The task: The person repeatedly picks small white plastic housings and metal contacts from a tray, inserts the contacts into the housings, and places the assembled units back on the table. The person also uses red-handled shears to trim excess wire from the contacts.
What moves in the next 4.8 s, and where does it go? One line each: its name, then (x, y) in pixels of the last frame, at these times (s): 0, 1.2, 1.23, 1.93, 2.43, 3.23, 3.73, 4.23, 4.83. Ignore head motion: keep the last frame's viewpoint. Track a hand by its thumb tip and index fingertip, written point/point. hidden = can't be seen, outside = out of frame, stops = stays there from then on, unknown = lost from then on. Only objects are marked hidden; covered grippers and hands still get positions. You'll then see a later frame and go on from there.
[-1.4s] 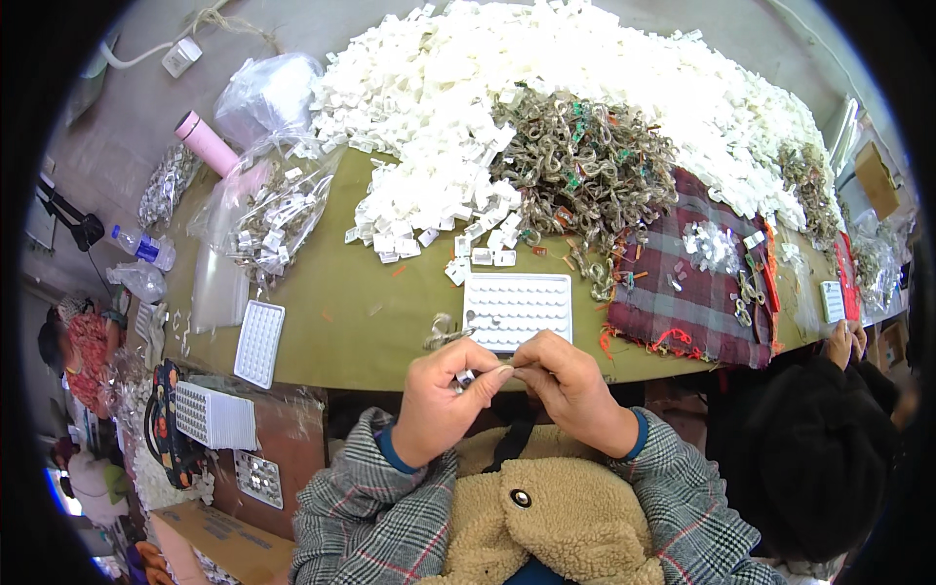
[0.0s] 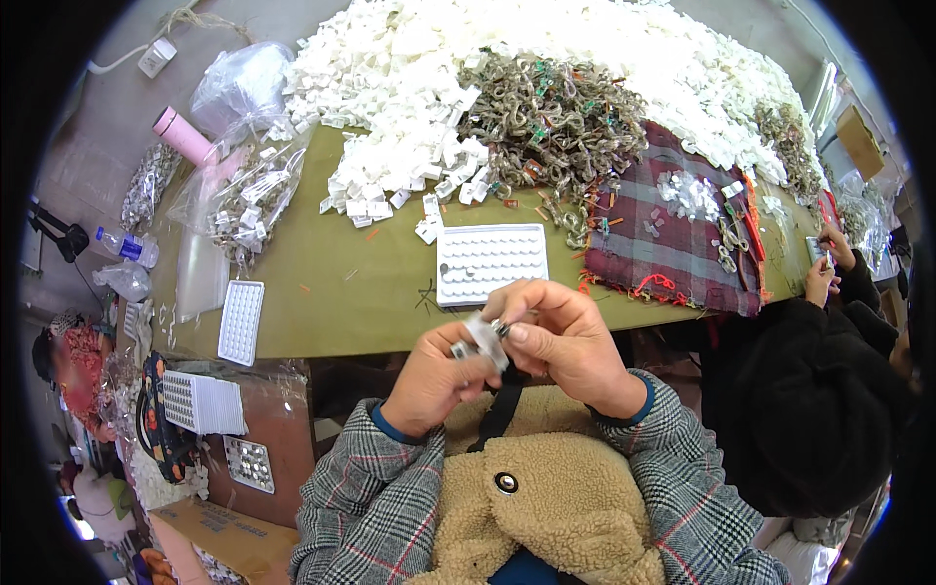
white hinged plastic housing: (484, 341) (467, 317) (466, 319) (460, 345) (468, 321) (450, 316) (402, 293) stops
coiled wire with small contact board: (500, 331) (488, 332) (487, 334) (419, 305) (481, 316) (444, 318) (424, 319) (423, 315) (422, 311)
left hand: (495, 360)/(497, 349) (476, 331)/(470, 323) (477, 333)/(470, 325) (485, 354)/(465, 337) (454, 323)/(474, 316) (444, 332)/(453, 323) (392, 307)/(404, 299) stops
right hand: (511, 332)/(505, 326) (490, 342)/(486, 319) (489, 342)/(487, 324) (504, 345)/(503, 335) (502, 335)/(502, 328) (503, 300)/(498, 289) (485, 280)/(486, 271) (498, 280)/(493, 271) (481, 279)/(474, 266)

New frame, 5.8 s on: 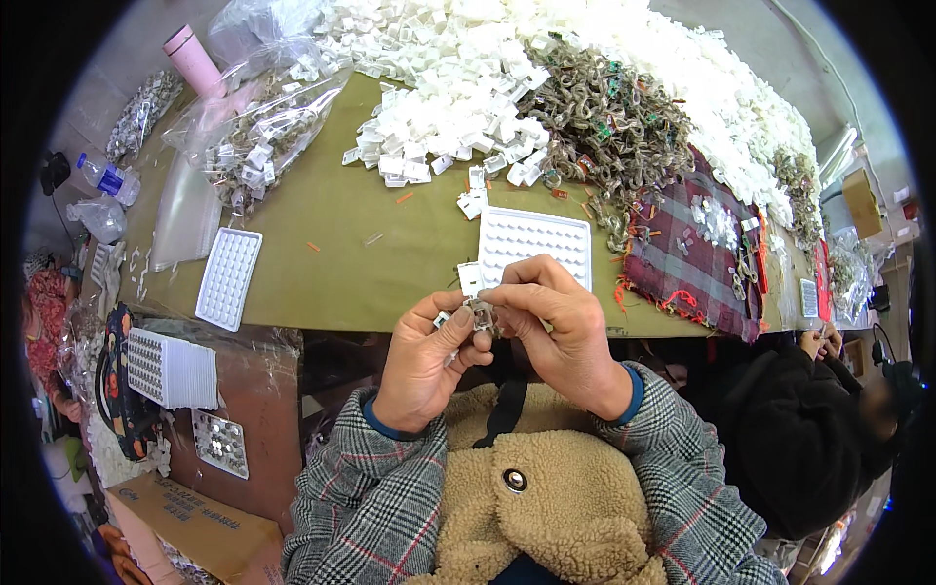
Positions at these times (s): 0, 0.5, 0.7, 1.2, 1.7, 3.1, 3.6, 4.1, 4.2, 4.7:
white hinged plastic housing: (475, 295) (452, 292) (456, 276) (472, 279) (431, 289) (514, 320) (537, 317) (526, 309) (522, 308) (534, 339)
coiled wire with small contact board: (494, 331) (479, 321) (475, 307) (420, 278) hidden (529, 373) (532, 367) hidden hidden hidden
white dimpled plastic tray: (535, 250) (535, 250) (535, 250) (531, 259) (532, 208) (243, 262) stops
left hand: (458, 311)/(474, 298) (451, 300)/(458, 295) (460, 291)/(464, 284) (478, 298)/(480, 288) (438, 300)/(445, 295) (508, 328)/(522, 327) (527, 325)/(537, 316) (516, 326)/(522, 320) (512, 323)/(518, 317) (529, 356)/(539, 353)
right hand: (499, 314)/(487, 296) (543, 308)/(547, 269) (585, 288)/(600, 254) (565, 296)/(579, 263) (583, 249)/(585, 215) (582, 292)/(577, 274) (563, 330)/(567, 316) (538, 350)/(538, 326) (524, 358)/(528, 326) (530, 331)/(530, 337)

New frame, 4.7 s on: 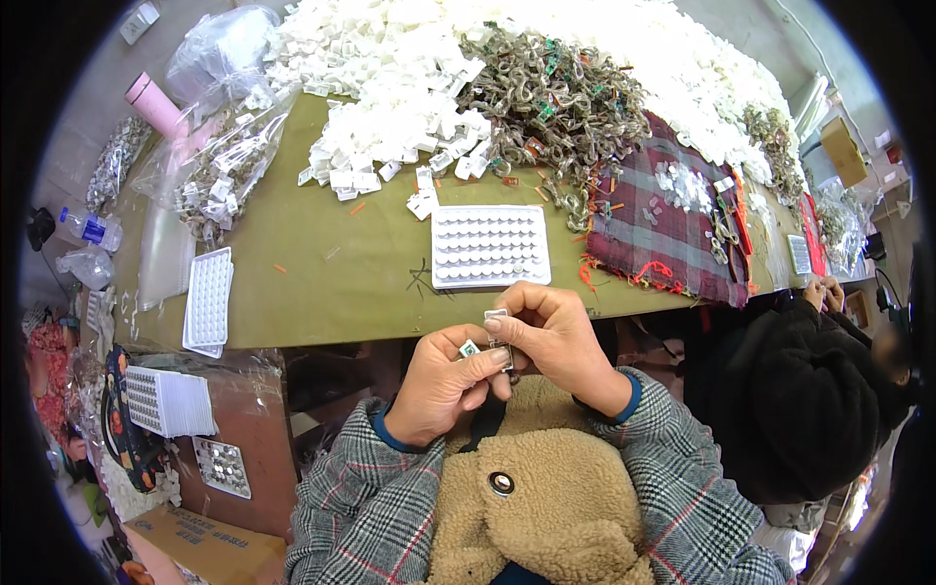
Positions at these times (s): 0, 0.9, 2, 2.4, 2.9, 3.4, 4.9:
white hinged plastic housing: (497, 331) (534, 343) (525, 333) (539, 358) (523, 335) (213, 83) hidden
left hand: (494, 349)/(505, 345) (522, 330)/(525, 327) (503, 325)/(519, 318) (526, 341)/(532, 342) (512, 332)/(520, 324) (224, 97)/(222, 92) (382, 196)/(386, 196)
right hand: (490, 323)/(493, 329) (605, 307)/(616, 290) (547, 345)/(524, 300) (556, 362)/(532, 316) (539, 336)/(539, 330) (555, 298)/(554, 284) (516, 193)/(514, 190)

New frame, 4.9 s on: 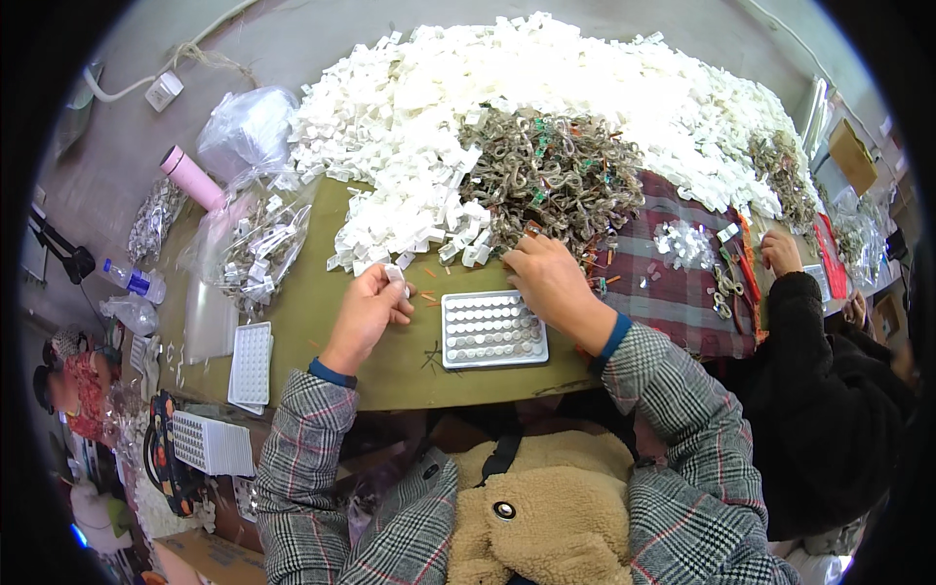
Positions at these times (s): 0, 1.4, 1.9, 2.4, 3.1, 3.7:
white hinged plastic housing: (395, 276) (490, 396) (488, 392) (480, 399) (488, 394) (498, 383)
left hand: (401, 281)/(405, 279) (500, 411)/(495, 399) (491, 404)/(497, 389) (494, 412)/(483, 390) (479, 400)/(501, 387) (490, 390)/(508, 380)
right hand: (520, 272)/(517, 270) (519, 408)/(516, 406) (517, 419)/(510, 400) (521, 416)/(521, 404) (534, 397)/(531, 390) (547, 347)/(544, 332)

